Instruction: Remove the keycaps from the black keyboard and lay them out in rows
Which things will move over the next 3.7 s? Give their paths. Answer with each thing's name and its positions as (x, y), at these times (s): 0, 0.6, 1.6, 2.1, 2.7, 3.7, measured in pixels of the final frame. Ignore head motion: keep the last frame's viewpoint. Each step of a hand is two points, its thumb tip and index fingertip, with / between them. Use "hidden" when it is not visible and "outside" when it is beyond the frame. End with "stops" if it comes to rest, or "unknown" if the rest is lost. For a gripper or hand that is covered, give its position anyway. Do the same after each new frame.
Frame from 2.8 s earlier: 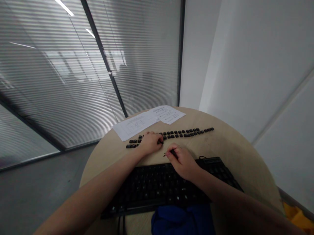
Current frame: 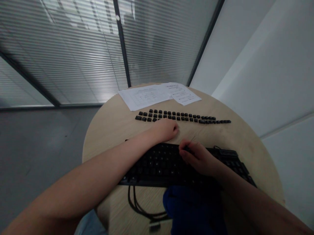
wire keycap puller: (186, 148) (187, 152) (201, 129) (213, 123) (233, 117) (223, 120)
black keycap: hidden hidden (188, 133) (177, 112) (181, 118) (178, 121)
left hand: (178, 130)/(174, 133) (177, 129)/(174, 132) (185, 135)/(185, 133) (177, 115)/(177, 111) (179, 121)/(180, 120) (177, 122)/(176, 122)
right hand: (178, 151)/(181, 155) (178, 156)/(181, 159) (198, 127)/(198, 132) (211, 118)/(209, 123) (228, 112)/(222, 117) (218, 116)/(213, 120)

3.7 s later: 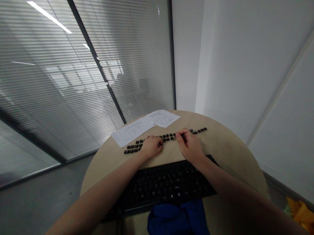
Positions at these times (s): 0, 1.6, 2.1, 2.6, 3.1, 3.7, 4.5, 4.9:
wire keycap puller: (182, 136) (167, 158) (167, 164) (171, 170) (171, 168) stops
left hand: (161, 146)/(161, 145) (171, 162)/(170, 165) (170, 162)/(172, 165) (170, 163)/(172, 165) (170, 163)/(172, 166) (161, 174)/(165, 177) (158, 178)/(165, 181) (159, 179)/(163, 180)
right hand: (176, 134)/(177, 137) (159, 160)/(167, 164) (161, 165)/(168, 169) (164, 178)/(169, 180) (165, 172)/(170, 175) (166, 170)/(172, 174) (164, 172)/(169, 175) (165, 170)/(169, 175)

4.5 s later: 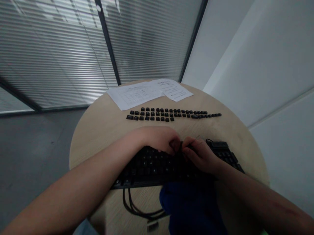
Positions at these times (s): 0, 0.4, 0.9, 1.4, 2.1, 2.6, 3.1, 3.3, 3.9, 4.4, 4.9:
wire keycap puller: (187, 147) (190, 146) (196, 140) (223, 127) (227, 116) (226, 116) (225, 117) (223, 127) (192, 144) (192, 153) (205, 140)
black keycap: hidden hidden (177, 146) (173, 137) (178, 115) (176, 116) (176, 118) stops
left hand: (171, 154)/(177, 157) (171, 155)/(174, 156) (172, 158)/(174, 157) (170, 142)/(174, 142) (176, 118)/(177, 118) (174, 118)/(174, 118) (174, 109)/(174, 107) (175, 129)/(176, 128) (182, 143)/(183, 146) (181, 143)/(182, 145) (181, 140)/(180, 143)
right hand: (182, 150)/(184, 154) (184, 148)/(184, 153) (197, 135)/(196, 141) (236, 118)/(224, 127) (238, 106)/(227, 115) (235, 107)/(226, 115) (233, 107)/(225, 115) (225, 118)/(217, 127) (187, 146)/(188, 150) (184, 158)/(186, 161) (206, 137)/(203, 143)

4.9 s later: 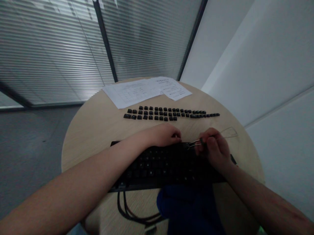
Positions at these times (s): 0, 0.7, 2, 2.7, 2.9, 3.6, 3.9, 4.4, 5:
wire keycap puller: (205, 141) (198, 136) (229, 115) (228, 116) (227, 116) (206, 136) (195, 139) (195, 148) (207, 139)
black keycap: (186, 146) (186, 137) (177, 118) (176, 117) (177, 116) (179, 118) stops
left hand: (179, 140)/(179, 143) (183, 142)/(185, 138) (177, 120)/(176, 120) (176, 119)/(176, 118) (177, 118)/(176, 115) (178, 143)/(182, 142) (176, 145)/(181, 144) stops
right hand: (206, 138)/(202, 144) (194, 135)/(195, 140) (227, 111)/(221, 117) (227, 111)/(220, 117) (226, 111)/(220, 117) (201, 135)/(200, 142) (191, 140)/(191, 145) (187, 155)/(190, 157) (211, 134)/(205, 141)

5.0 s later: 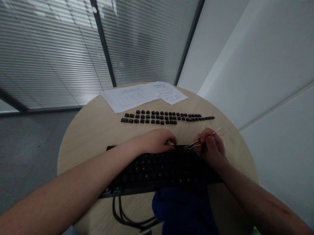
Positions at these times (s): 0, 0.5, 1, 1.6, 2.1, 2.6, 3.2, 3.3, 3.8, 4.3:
wire keycap puller: (201, 142) (195, 142) (205, 136) (232, 120) (228, 118) (228, 118) (214, 128) (209, 132) (194, 145) (194, 147)
black keycap: (186, 149) (180, 143) (175, 137) (179, 123) stops
left hand: (172, 148)/(176, 147) (178, 147)/(181, 144) (174, 140)/(175, 138) (176, 127)/(180, 126) (177, 123)/(179, 123) (178, 124)/(179, 121) (179, 149)/(181, 148) (178, 150)/(180, 147) (177, 149)/(177, 150) (177, 150)/(180, 146)
right hand: (204, 137)/(199, 144) (191, 142)/(191, 145) (199, 133)/(199, 139) (231, 115)/(223, 118) (225, 115)/(220, 117) (225, 115)/(222, 118) (212, 126)/(209, 130) (209, 130)/(205, 133) (191, 138)/(190, 145) (189, 148)/(190, 154)

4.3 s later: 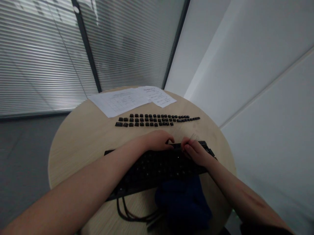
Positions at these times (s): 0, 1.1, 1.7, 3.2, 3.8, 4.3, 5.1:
wire keycap puller: (187, 144) (190, 141) (185, 140) (210, 126) (208, 129) (194, 139) (192, 149)
black keycap: hidden hidden (176, 142) (175, 121) stops
left hand: (172, 148)/(174, 144) (174, 143)/(177, 144) (172, 144)/(173, 143) (173, 123)/(173, 123) (170, 125)/(170, 124) (175, 147)/(177, 146) (175, 148)/(177, 147)
right hand: (183, 145)/(183, 150) (187, 139)/(187, 144) (180, 141)/(179, 143) (211, 122)/(207, 127) (209, 123)/(205, 130) (192, 137)/(190, 144) (186, 152)/(188, 155)

